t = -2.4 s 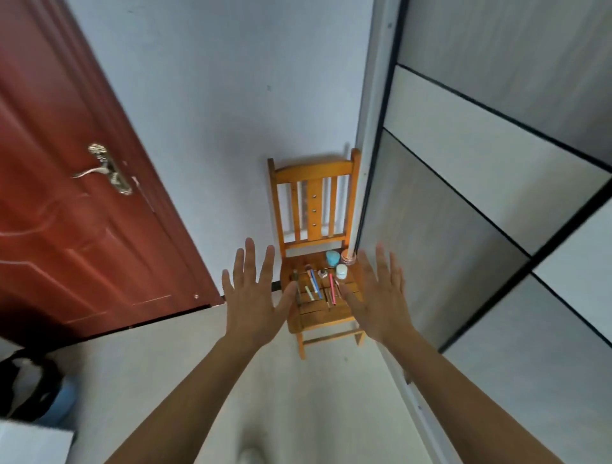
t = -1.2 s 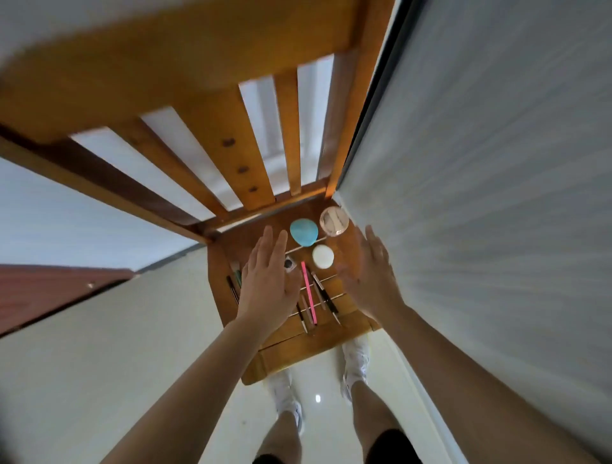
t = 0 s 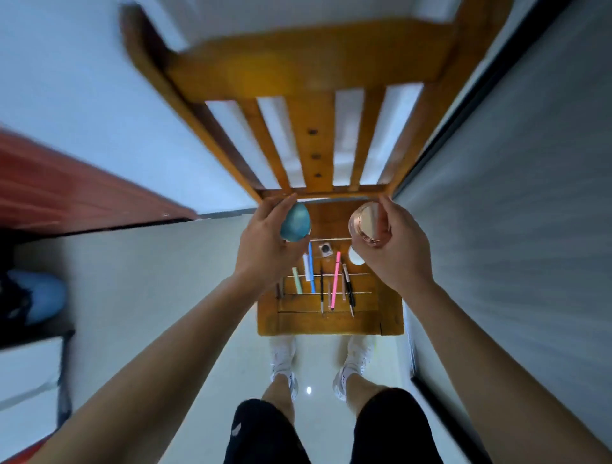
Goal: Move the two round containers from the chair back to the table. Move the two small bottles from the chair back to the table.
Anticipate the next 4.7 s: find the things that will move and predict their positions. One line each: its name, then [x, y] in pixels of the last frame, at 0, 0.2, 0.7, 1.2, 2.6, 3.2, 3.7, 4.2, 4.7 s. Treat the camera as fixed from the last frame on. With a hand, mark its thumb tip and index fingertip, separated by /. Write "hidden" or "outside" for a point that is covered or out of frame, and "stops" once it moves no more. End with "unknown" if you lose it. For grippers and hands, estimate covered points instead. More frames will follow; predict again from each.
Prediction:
teal round jar: [295, 222] [160, 245] hidden hidden outside outside stops
rose-gold round jar: [368, 223] [285, 229] hidden hidden outside outside stops
left hand: [311, 238]/[294, 196] [198, 263]/[145, 205] unknown
right hand: [349, 235]/[379, 194] [261, 255]/[284, 184] unknown

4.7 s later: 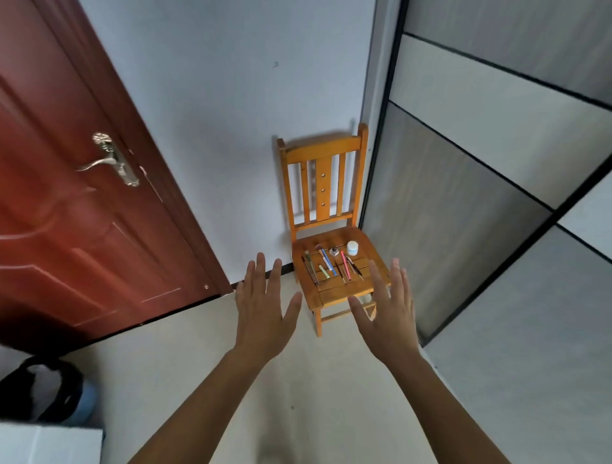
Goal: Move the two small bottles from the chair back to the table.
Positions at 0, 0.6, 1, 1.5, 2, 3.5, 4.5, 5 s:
small white jar: [352, 248] [352, 248] [352, 248] [352, 248] [351, 186] outside outside outside
small black-capped glass bottle: [335, 252] [335, 252] [335, 252] [335, 252] [311, 196] hidden hidden hidden
left hand: [298, 289]/[277, 258] [315, 215]/[305, 205] [335, 239]/[326, 233] [336, 252]/[335, 247] [316, 196]/[311, 190] unknown
right hand: [352, 295]/[374, 262] [348, 217]/[360, 200] [351, 236]/[359, 224] [349, 255]/[351, 240] [345, 196]/[350, 180] outside unknown

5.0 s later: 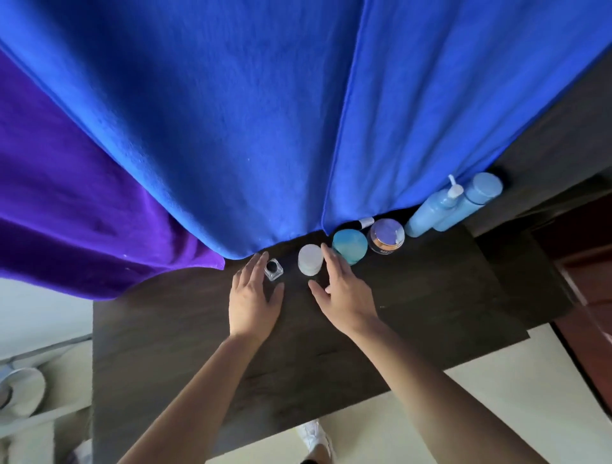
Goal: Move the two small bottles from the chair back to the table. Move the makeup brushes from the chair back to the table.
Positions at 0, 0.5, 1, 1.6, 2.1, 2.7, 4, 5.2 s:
left hand: [280, 286]/[265, 257] [610, 393]/[567, 312] unknown
right hand: [310, 280]/[323, 242] outside unknown

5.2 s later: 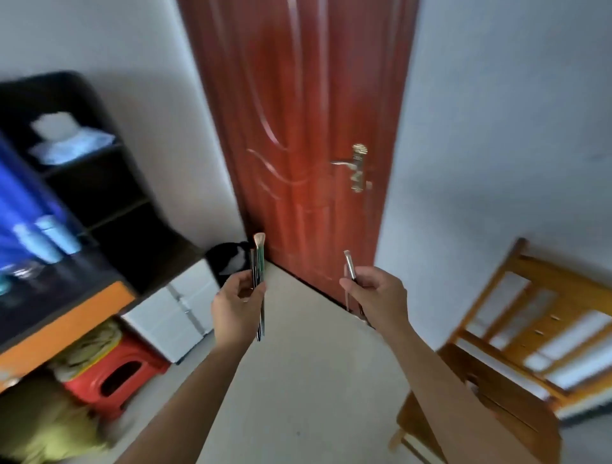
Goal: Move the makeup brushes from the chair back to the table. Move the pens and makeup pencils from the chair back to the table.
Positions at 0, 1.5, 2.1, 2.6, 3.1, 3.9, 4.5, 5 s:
green makeup brush and black pencil: [258, 285] outside outside outside stops
small black brush and brown pencil: [350, 277] outside outside stops
left hand: [265, 284]/[260, 276] outside outside outside [73, 250]/[87, 227] [407, 340]/[421, 309] [490, 362]/[482, 347] [470, 404]/[456, 390]
right hand: [343, 283]/[346, 276] outside outside outside/[5, 239] [123, 267]/[149, 246] [472, 409]/[527, 422] [537, 424]/[573, 435] [489, 440]/[512, 457]

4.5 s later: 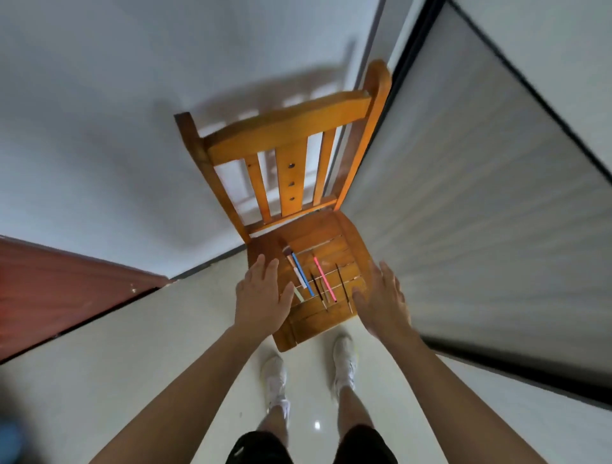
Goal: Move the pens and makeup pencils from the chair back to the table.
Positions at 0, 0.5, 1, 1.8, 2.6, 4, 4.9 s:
powder brush and blue pen: [299, 272] [299, 272] [300, 266] [262, 254] hidden hidden outside
pink pen and thin black brush: [326, 279] [326, 279] [323, 272] [325, 247] hidden hidden hidden
left hand: [291, 279]/[273, 261] [303, 279]/[288, 276] [299, 272]/[295, 268] [266, 253]/[262, 252] unknown
right hand: [355, 287]/[372, 261] [331, 286]/[347, 275] [328, 280]/[331, 278] [320, 253]/[324, 252] unknown

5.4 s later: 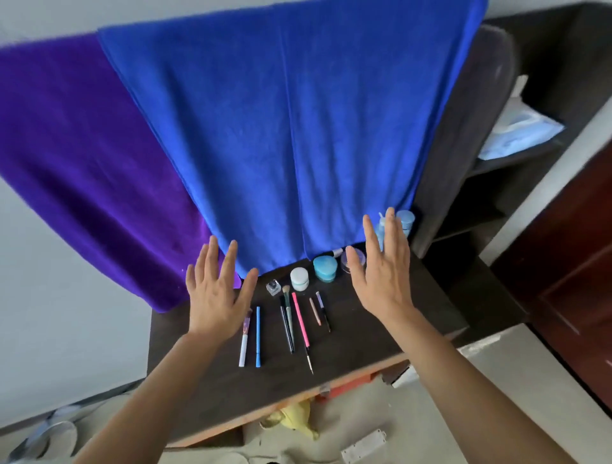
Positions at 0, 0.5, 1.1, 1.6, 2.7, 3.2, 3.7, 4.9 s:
left hand: [253, 271]/[233, 245] [516, 354]/[511, 296] unknown
right hand: [351, 249]/[369, 219] outside unknown

